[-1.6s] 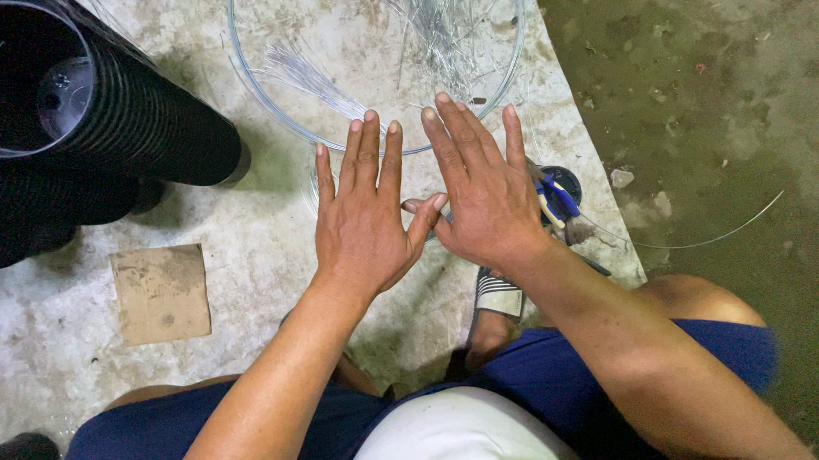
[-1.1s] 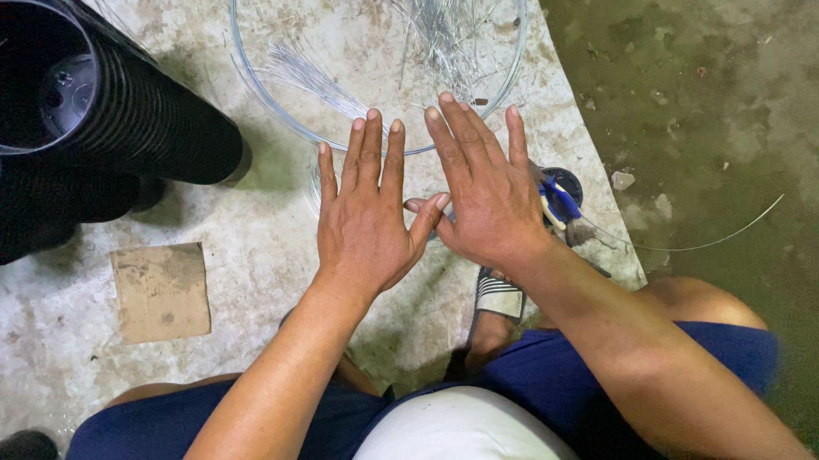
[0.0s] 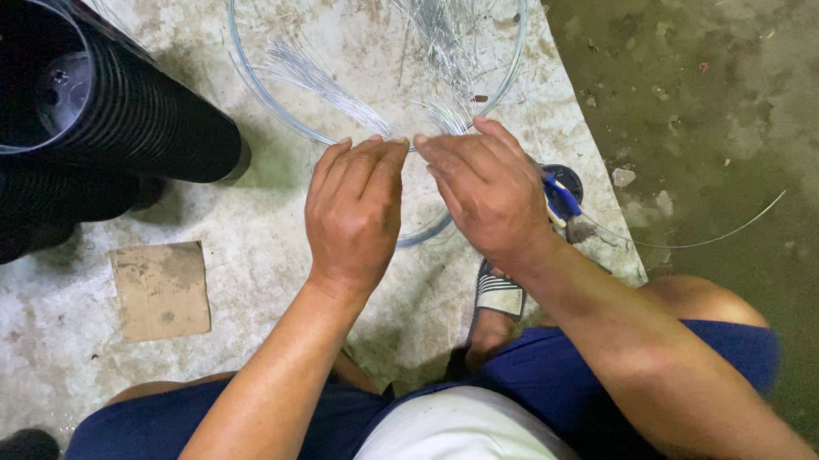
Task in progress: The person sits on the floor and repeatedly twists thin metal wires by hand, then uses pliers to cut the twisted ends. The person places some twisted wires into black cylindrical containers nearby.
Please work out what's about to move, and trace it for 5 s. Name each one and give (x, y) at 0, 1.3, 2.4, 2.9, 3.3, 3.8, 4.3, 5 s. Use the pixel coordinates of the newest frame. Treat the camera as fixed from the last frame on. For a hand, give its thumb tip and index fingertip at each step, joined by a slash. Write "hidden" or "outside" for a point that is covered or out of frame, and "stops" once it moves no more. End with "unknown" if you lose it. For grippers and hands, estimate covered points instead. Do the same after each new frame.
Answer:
long thin metal wire: hidden (473, 205) hidden (455, 206) (435, 214) (458, 146) (374, 157) (354, 211)
left hand: (394, 166)/(400, 145) (395, 186)/(375, 137) (365, 191)/(343, 141) (361, 197)/(346, 206) (324, 144)/(345, 136) (228, 146)/(249, 126) (287, 146)/(307, 134) (319, 149)/(339, 136)
right hand: (435, 167)/(421, 141) (458, 250)/(456, 241) (454, 255)/(452, 253) (482, 241)/(483, 230) (440, 257)/(437, 246) (464, 182)/(486, 130) (438, 200)/(419, 170) (389, 271)/(375, 253)

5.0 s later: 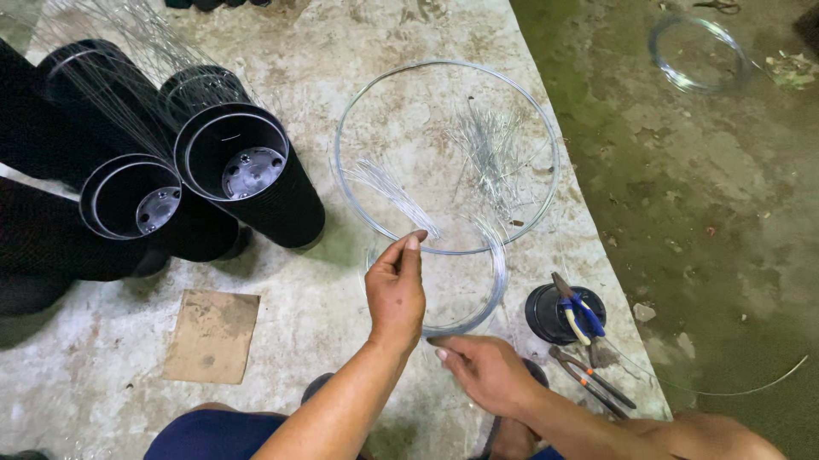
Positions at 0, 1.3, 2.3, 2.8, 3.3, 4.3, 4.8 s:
long thin metal wire: (426, 294) (495, 279) (480, 277) (429, 292) (428, 303) (503, 307) (496, 297)
left hand: (414, 243)/(426, 236) (485, 285)/(489, 281) (478, 278)/(485, 281) (424, 247)/(432, 248) (409, 241)/(417, 241) (306, 204)/(315, 212) (308, 197)/(317, 206)
right hand: (445, 350)/(433, 333) (505, 275)/(501, 273) (489, 288)/(493, 263) (440, 337)/(432, 327) (444, 341)/(441, 348) (541, 333)/(552, 322) (532, 321)/(531, 320)

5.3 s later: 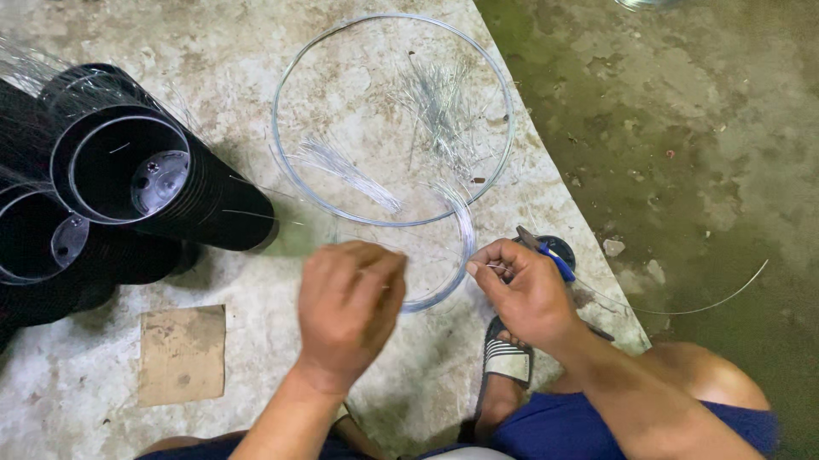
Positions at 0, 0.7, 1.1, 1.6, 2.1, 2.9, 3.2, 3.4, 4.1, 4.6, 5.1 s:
long thin metal wire: (429, 257) (442, 279) (444, 281) (448, 287) (440, 294) (452, 294) (453, 303) (454, 305) (452, 298) (452, 314) (444, 299)
left hand: (399, 261)/(393, 251) (442, 289)/(445, 285) (438, 286)/(439, 282) (443, 295)/(440, 293) (441, 295)/(434, 320) (448, 308)/(439, 318) (452, 305)/(445, 330) (453, 301)/(447, 321) (450, 306)/(445, 310) (447, 313)/(445, 333) (435, 314)/(440, 286)
right hand: (472, 268)/(473, 269) (458, 294)/(451, 294) (459, 289)/(452, 291) (458, 293)/(456, 295) (452, 314)/(453, 300) (467, 305)/(462, 310) (465, 329)/(466, 311) (468, 323)/(467, 300) (467, 303)/(461, 308) (457, 324)/(461, 315) (454, 303)/(453, 302)

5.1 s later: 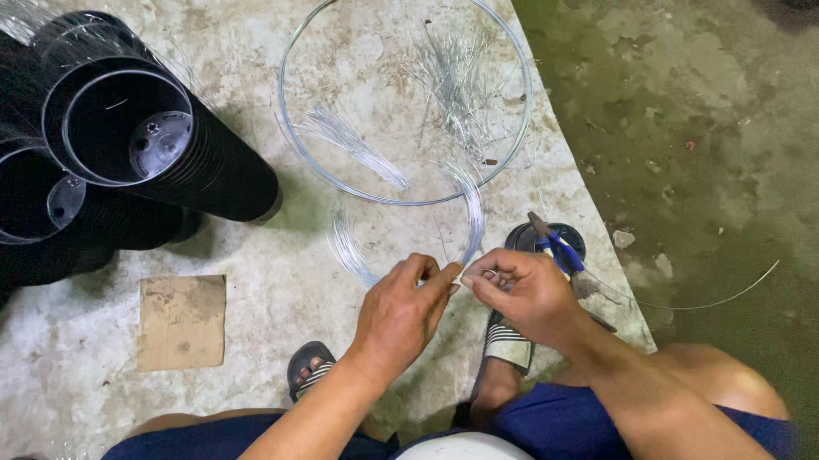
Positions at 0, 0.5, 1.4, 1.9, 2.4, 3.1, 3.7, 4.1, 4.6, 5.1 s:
long thin metal wire: (461, 277) (469, 288) (357, 172) (352, 160) (350, 139) (374, 198) (303, 182) (302, 205) hidden hidden
bundle of straight cut wires: (360, 151) (360, 151) (360, 151) (365, 146) (369, 147) (359, 145) (379, 151) (361, 119) (346, 187) (408, 245)
left hand: (451, 292)/(459, 264) (460, 298)/(466, 289) (350, 185)/(364, 183) (349, 173)/(358, 171) (346, 155)/(356, 149) (368, 205)/(373, 204) (303, 190)/(310, 194) (350, 191)/(300, 174) (357, 200)/(359, 210) (407, 240)/(401, 238)
right hand: (470, 282)/(468, 280) (480, 290)/(478, 284) (428, 184)/(428, 181) (428, 189)/(429, 193) (425, 194)/(433, 178) (409, 181)/(412, 178) (412, 190)/(409, 201) (409, 219)/(408, 231) (385, 256)/(369, 245) (411, 279)/(404, 259)

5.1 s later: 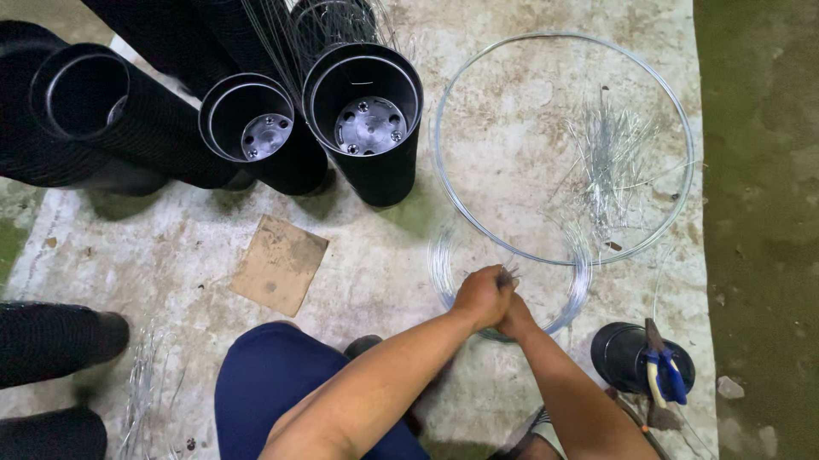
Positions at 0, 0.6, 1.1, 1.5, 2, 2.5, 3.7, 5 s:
long thin metal wire: hidden hidden (347, 282) (286, 231) (228, 183) (227, 174) (248, 170) hidden
bundle of straight cut wires: (507, 284) (437, 283) (265, 286) (233, 239) (214, 200) (226, 203) (219, 155) (242, 134)
left hand: (516, 281)/(507, 276) (456, 203)/(467, 245) (299, 181)/(321, 191) (243, 153)/(273, 172) (232, 180)/(248, 190) (250, 173)/(248, 177) (273, 173)/(261, 165) (301, 169)/(289, 151)
right hand: (484, 313)/(484, 291) (515, 278)/(510, 262) (425, 260)/(420, 255) (359, 242)/(336, 212) (360, 174)/(344, 155) (321, 179)/(327, 177) (319, 188)/(309, 157) (302, 196)/(307, 151)

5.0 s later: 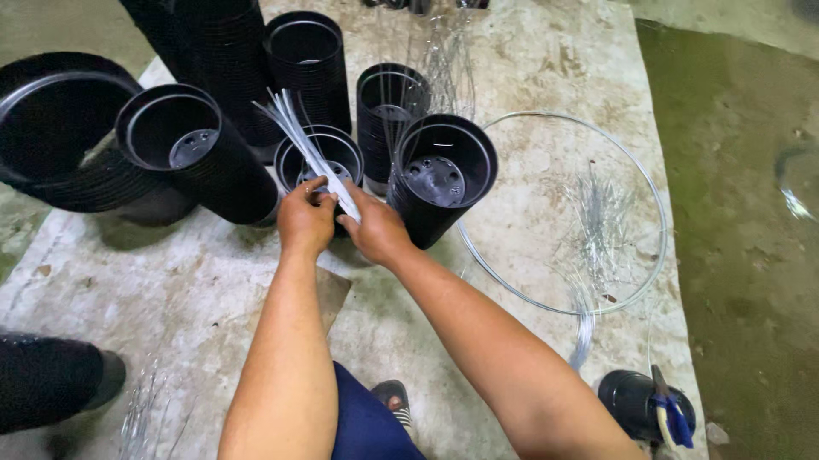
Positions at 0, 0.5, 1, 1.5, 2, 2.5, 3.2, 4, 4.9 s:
long thin metal wire: hidden hidden hidden hidden hidden hidden hidden (529, 320) (504, 292)
bundle of straight cut wires: (314, 156) (322, 174) (320, 164) (327, 171) (322, 169) (316, 166) (325, 155) stops
short thin metal wire: hidden hidden hidden (375, 217) (384, 230) (524, 277) (550, 303) (574, 312) (534, 317)
left hand: (336, 195)/(325, 178) (335, 193)/(322, 179) (343, 194)/(320, 180) (341, 195)/(320, 182) (338, 191)/(318, 177) (328, 184)/(306, 173) (422, 210)/(421, 209) (532, 321)/(533, 319) (507, 296)/(505, 294)
right hand: (340, 218)/(348, 178) (381, 223)/(375, 213) (364, 223)/(361, 215) (379, 220)/(376, 213) (402, 242)/(403, 232) (540, 282)/(544, 268) (604, 321)/(595, 314) (604, 312)/(595, 305) (576, 313)/(571, 307)

